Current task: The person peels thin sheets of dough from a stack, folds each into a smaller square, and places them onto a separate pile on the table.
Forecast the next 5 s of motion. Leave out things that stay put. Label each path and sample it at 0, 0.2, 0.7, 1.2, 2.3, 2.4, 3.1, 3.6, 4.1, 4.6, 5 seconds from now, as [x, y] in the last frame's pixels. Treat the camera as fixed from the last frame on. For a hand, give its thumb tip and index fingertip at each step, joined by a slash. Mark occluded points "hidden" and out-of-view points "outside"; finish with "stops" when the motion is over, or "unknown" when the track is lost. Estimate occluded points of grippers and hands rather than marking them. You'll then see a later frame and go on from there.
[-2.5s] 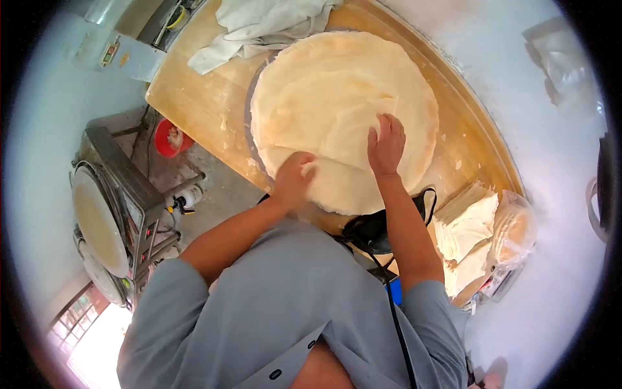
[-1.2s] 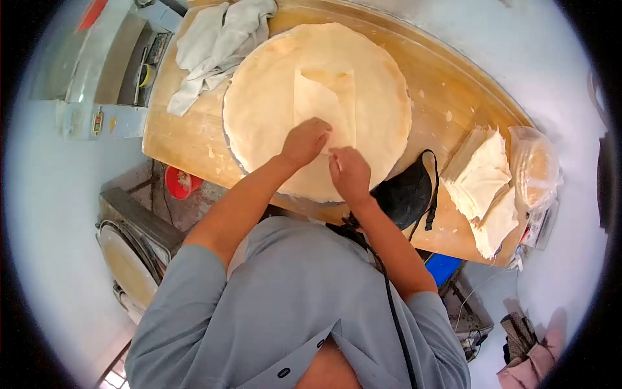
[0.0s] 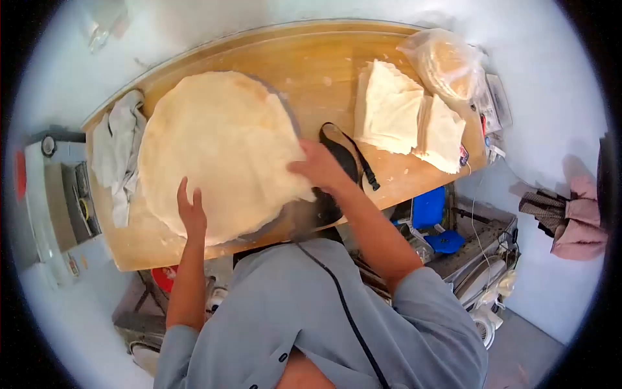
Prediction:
thin dough sheet: [275, 163] [387, 138] [390, 108] stops
thin dough sheet: [216, 154] [216, 154] [216, 154] [216, 154] [216, 154] [216, 154] [216, 154] [212, 157] [204, 158] [194, 162] [195, 163]
left hand: [197, 189]/[185, 178] [210, 204]/[200, 191] [219, 213]/[210, 195] [243, 226]/[236, 211] [244, 231]/[240, 218] [244, 231]/[240, 219] [243, 230]/[240, 216] [244, 229]/[239, 216] [230, 216]/[227, 207] [201, 185]/[203, 179] [207, 187]/[208, 181]
right hand: [291, 167]/[286, 149] [413, 149]/[411, 130] [451, 150]/[454, 142] [427, 127]/[426, 119] [284, 120]/[285, 115] [281, 119]/[284, 115] [272, 122]/[276, 121] [272, 142]/[281, 141] [220, 164]/[219, 153] [276, 133]/[271, 126] [428, 136]/[428, 128]

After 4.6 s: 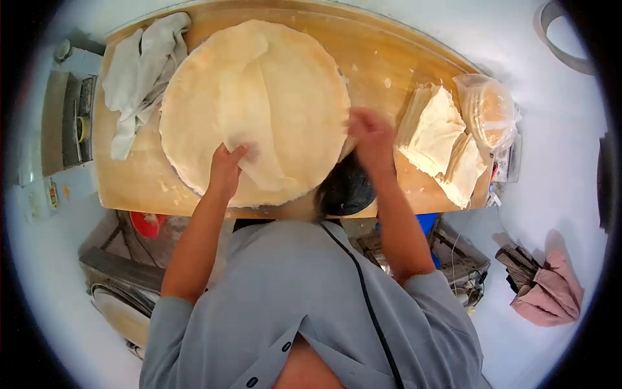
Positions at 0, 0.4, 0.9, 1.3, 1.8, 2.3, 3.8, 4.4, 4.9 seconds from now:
thin dough sheet: [231, 112] [230, 113] [233, 105] [234, 108] [239, 113] [242, 108] [146, 46] [245, 126] [241, 129]
left hand: [246, 143]/[248, 136] [250, 146]/[250, 140] [254, 142]/[250, 135] [255, 143]/[253, 136] [260, 134]/[263, 133] [264, 126]/[265, 113] [27, 121]/[29, 118] [208, 216]/[209, 211] [202, 217]/[202, 213]
right hand: [354, 122]/[351, 112] [453, 168]/[455, 160] [433, 178]/[443, 155] [437, 189]/[438, 178] [395, 143]/[398, 132] [293, 141]/[296, 126] outside [339, 159]/[326, 155] [339, 154]/[336, 151]

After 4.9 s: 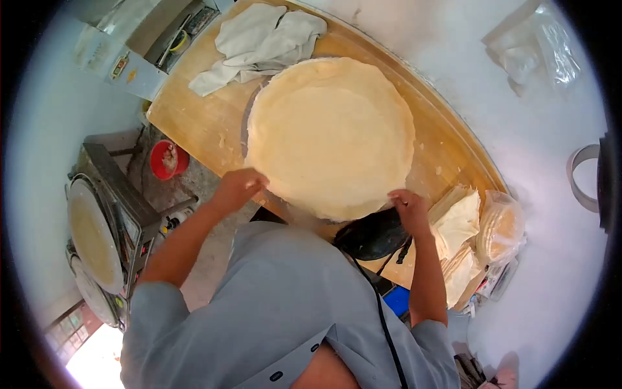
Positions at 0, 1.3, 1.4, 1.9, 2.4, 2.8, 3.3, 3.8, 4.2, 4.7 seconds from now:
thin dough sheet: [330, 141] [331, 128] [330, 128] [309, 125] [309, 128] [309, 125] [312, 127] [332, 131] [334, 124] [328, 128]
left hand: [263, 185]/[264, 182] [353, 178]/[362, 157] [350, 178]/[359, 159] [339, 189]/[343, 180] [325, 183]/[329, 160] [264, 160]/[260, 162] [249, 149]/[246, 152] [344, 164]/[346, 159] [345, 149]/[342, 150] [319, 106]/[317, 105]
right hand: [395, 200]/[393, 197] [402, 165]/[405, 167] [403, 161]/[404, 161] [317, 145]/[318, 140] [349, 112]/[349, 108] [332, 140]/[338, 120] [296, 173]/[300, 151] [298, 182]/[301, 163] [328, 164]/[329, 159] [337, 159]/[340, 155]

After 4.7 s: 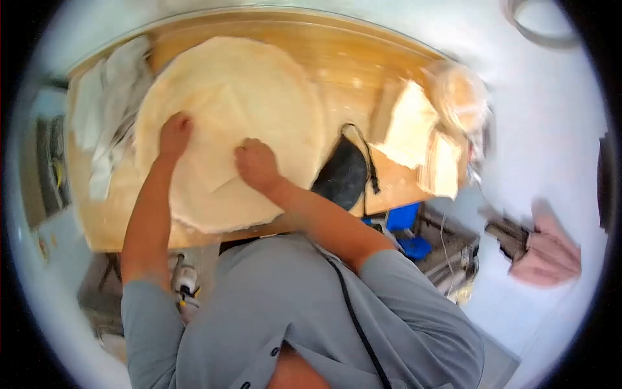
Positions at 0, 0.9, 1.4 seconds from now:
thin dough sheet: [212, 138] [228, 132] [419, 116]
left hand: [190, 123]/[188, 123] [185, 133]/[186, 131] [200, 196]/[202, 193]
right hand: [242, 160]/[242, 154] [248, 142]/[248, 127] [426, 138]/[430, 126]

